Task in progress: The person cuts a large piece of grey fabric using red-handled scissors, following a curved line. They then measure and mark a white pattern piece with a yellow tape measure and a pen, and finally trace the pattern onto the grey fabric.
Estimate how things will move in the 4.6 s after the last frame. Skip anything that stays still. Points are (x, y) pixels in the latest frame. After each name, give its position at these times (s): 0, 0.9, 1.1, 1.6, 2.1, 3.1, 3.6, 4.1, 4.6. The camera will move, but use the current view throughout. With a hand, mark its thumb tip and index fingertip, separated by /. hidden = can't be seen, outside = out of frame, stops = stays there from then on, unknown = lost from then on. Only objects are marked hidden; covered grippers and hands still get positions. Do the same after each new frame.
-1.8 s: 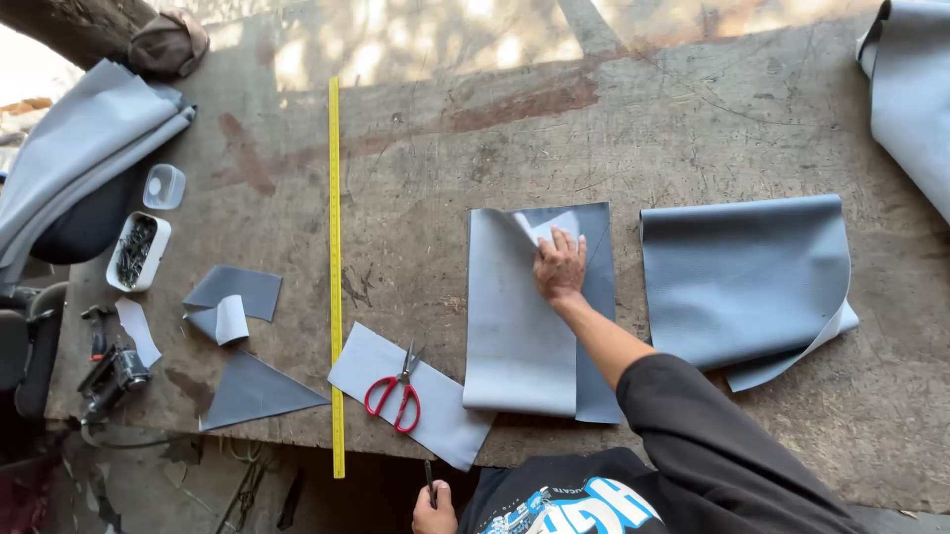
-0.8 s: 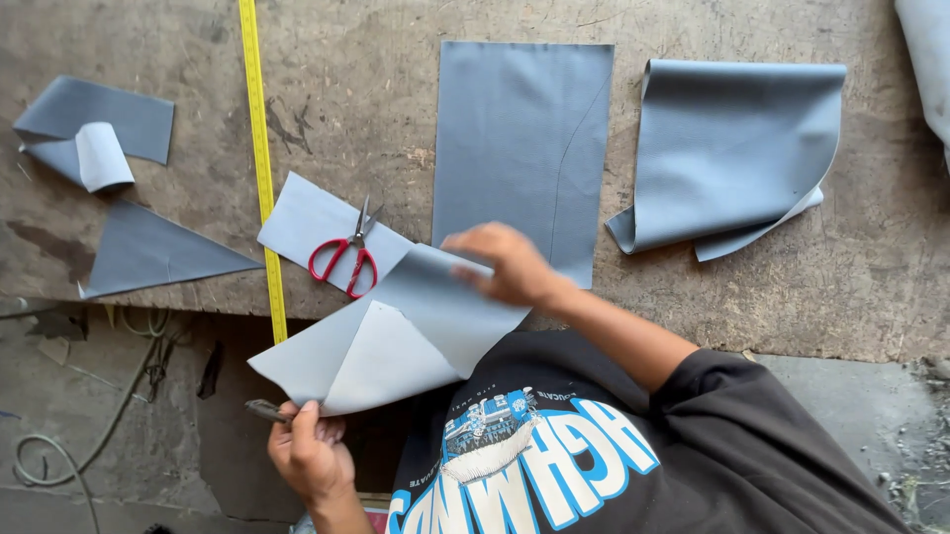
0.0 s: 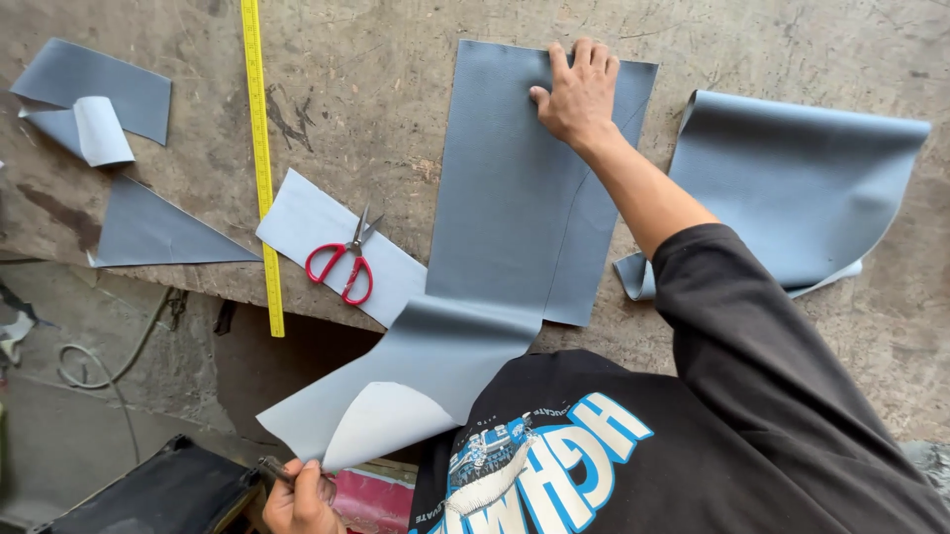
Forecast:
long grey fabric piece: (497, 267) (584, 37) (599, 78) (624, 113) (621, 124) (632, 192) (630, 161) (631, 197) (620, 239)
red-handled scissors: (349, 258) (349, 258) (349, 258) (349, 258) (349, 258) (349, 258) (342, 263) (344, 267) (382, 348)
black pen: (276, 470) outside (162, 0) (334, 269) (364, 271) (387, 221) stops
left hand: (310, 466)/(315, 470) outside outside (341, 275)/(341, 270) (363, 291)/(363, 281) (342, 264)/(320, 249) (340, 283)/(324, 267) (351, 302)/(325, 272) (401, 374)/(388, 350)
right hand: (532, 89)/(555, 55) (856, 217)/(851, 226) (731, 275)/(728, 273) (719, 294)/(732, 303) (685, 317)/(690, 319) (620, 355)/(634, 352) (622, 358)/(629, 353) (590, 369)/(605, 361) (569, 383)/(577, 378)

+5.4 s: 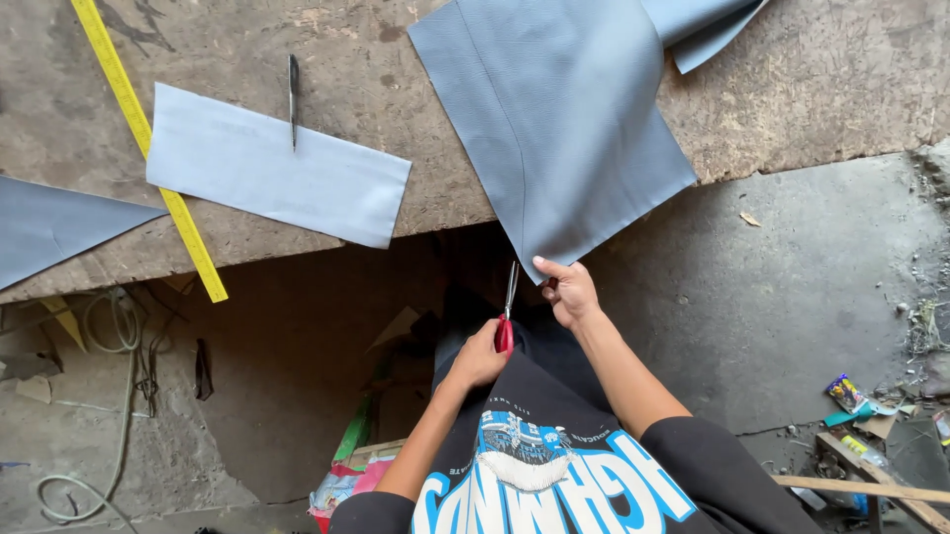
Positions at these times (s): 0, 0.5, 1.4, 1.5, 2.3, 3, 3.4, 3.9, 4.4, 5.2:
long grey fabric piece: (557, 119) (552, 113) (556, 163) stops
red-handled scissors: (506, 316) (494, 315) (505, 315) (507, 313) (509, 310) (511, 311) (511, 308) (513, 308) (514, 308) (517, 299)
left hand: (515, 350)/(505, 323) (509, 344)/(496, 320) (515, 351)/(506, 324) (515, 351)/(508, 323) (520, 346)/(512, 323) (520, 343)/(515, 323) (522, 341)/(509, 314) (521, 339)/(513, 321) (521, 339)/(518, 329) (526, 326)/(520, 322)
right hand: (535, 261)/(544, 259) (524, 280)/(535, 280) stops

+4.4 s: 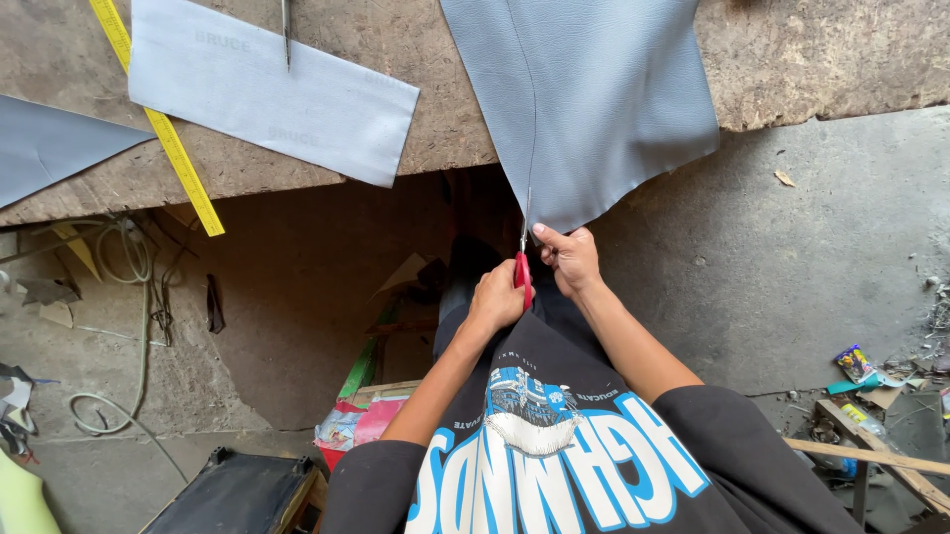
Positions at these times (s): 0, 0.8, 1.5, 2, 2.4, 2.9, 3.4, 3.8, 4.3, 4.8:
long grey fabric piece: (583, 104) (582, 99) (581, 92) (580, 87) (578, 86) (578, 81) (580, 62) (583, 53) (590, 7) (590, 7)
red-handled scissors: (522, 257) (526, 246) (528, 230) (531, 218) (532, 216) (532, 208) (535, 203) (537, 199) (530, 200) (529, 197)
left hand: (528, 289)/(525, 279) (533, 276)/(527, 271) (535, 259)/(530, 256) (538, 243)/(529, 243) (538, 242)/(527, 244) (546, 231)/(530, 240) (547, 225)/(533, 230) (545, 223)/(538, 227) (537, 224)/(526, 221) (546, 228)/(532, 223)
right hand: (534, 228)/(543, 230) (535, 230)/(542, 229) (541, 226)/(547, 230) (542, 227)/(549, 238) (542, 227)/(550, 239) (542, 227)/(551, 240) (542, 227)/(549, 238) (539, 224)/(549, 238) (592, 216)/(605, 219) (602, 162)/(597, 137)

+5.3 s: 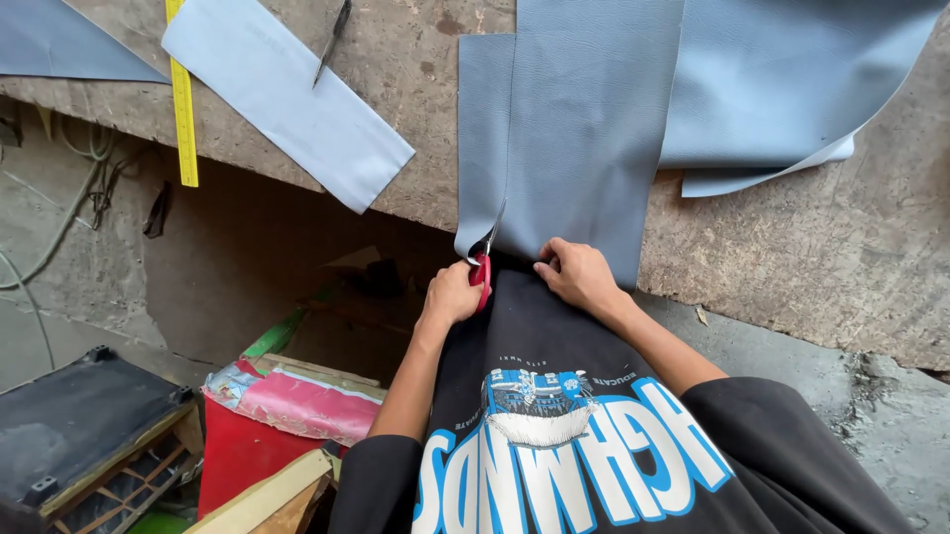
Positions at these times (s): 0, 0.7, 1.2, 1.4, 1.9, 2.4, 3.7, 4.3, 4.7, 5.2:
long grey fabric piece: (576, 141) (580, 134) (586, 123) (586, 121) (583, 115) (583, 113) (595, 77) stops
red-handled scissors: (484, 263) (484, 263) (491, 256) (491, 256) (497, 248) (498, 249) (508, 230) (508, 220) (509, 208) (509, 199)
left hand: (479, 285)/(475, 284) (478, 284)/(475, 287) (487, 277)/(482, 282) (487, 278)/(485, 284) (493, 273)/(488, 276) (500, 274)/(497, 274) (512, 257)/(508, 260) (513, 247)/(509, 252) (516, 233)/(510, 239) (515, 226)/(508, 232)
right hand: (539, 269)/(545, 259) (537, 264)/(544, 261) (534, 257)/(547, 260) (534, 256)/(548, 260) (532, 257)/(546, 261) (527, 238)/(551, 260) stops

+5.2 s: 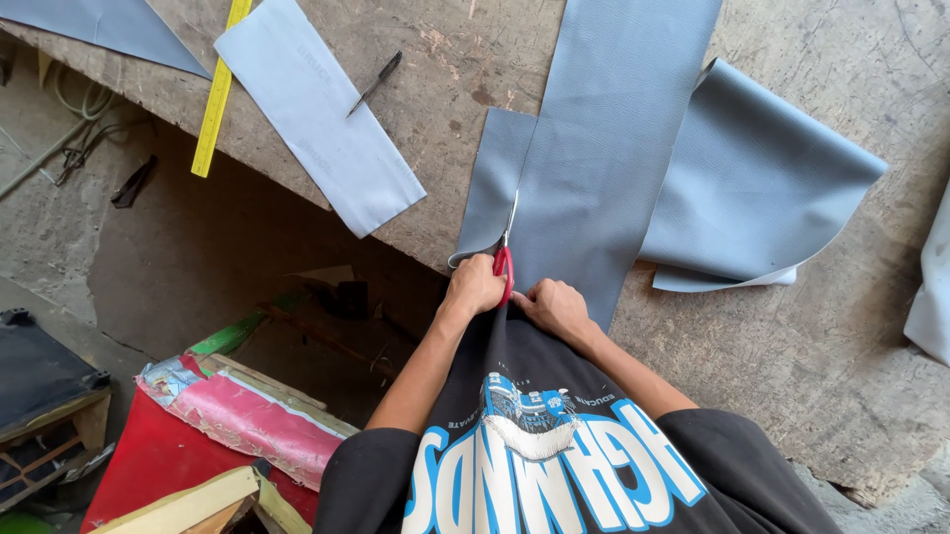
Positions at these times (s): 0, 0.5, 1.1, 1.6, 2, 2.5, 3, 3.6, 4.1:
red-handled scissors: (505, 251) (504, 244) (509, 233) (510, 228) (512, 217) (515, 208) (517, 201) (521, 193) (522, 187)
left hand: (505, 276)/(497, 281) (505, 270)/(496, 275) (509, 260)/(500, 266) (510, 255)/(506, 261) (514, 248)/(509, 255) (516, 240)/(511, 248) (516, 228)/(509, 236) (521, 223)/(515, 230) (523, 217)/(516, 223)

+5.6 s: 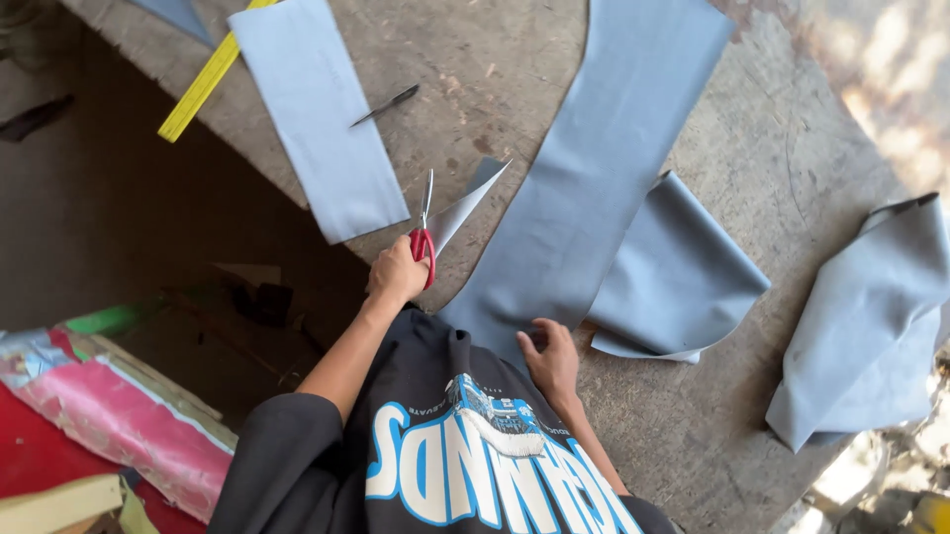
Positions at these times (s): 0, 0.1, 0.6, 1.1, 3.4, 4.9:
long grey fabric piece: (594, 171) (594, 171) (589, 195) (585, 234) outside (455, 46)
red-handled scissors: (423, 236) (411, 247) (381, 256) (283, 372) outside (235, 4)
black pen: (386, 105) (386, 105) (386, 105) (386, 105) (386, 105) (377, 157)
tapered grey fabric offcut: (468, 203) (457, 212) (438, 204) (438, 204) hidden hidden
left hand: (425, 262)/(411, 245) (413, 270)/(394, 252) (387, 271)/(371, 254) (304, 379)/(281, 380) outside (368, 159)/(373, 139)
right hand: (518, 335)/(533, 321) (530, 345)/(555, 320) (545, 347)/(552, 351) (566, 411)/(560, 412) (583, 162)/(577, 164) (630, 341)/(623, 360)

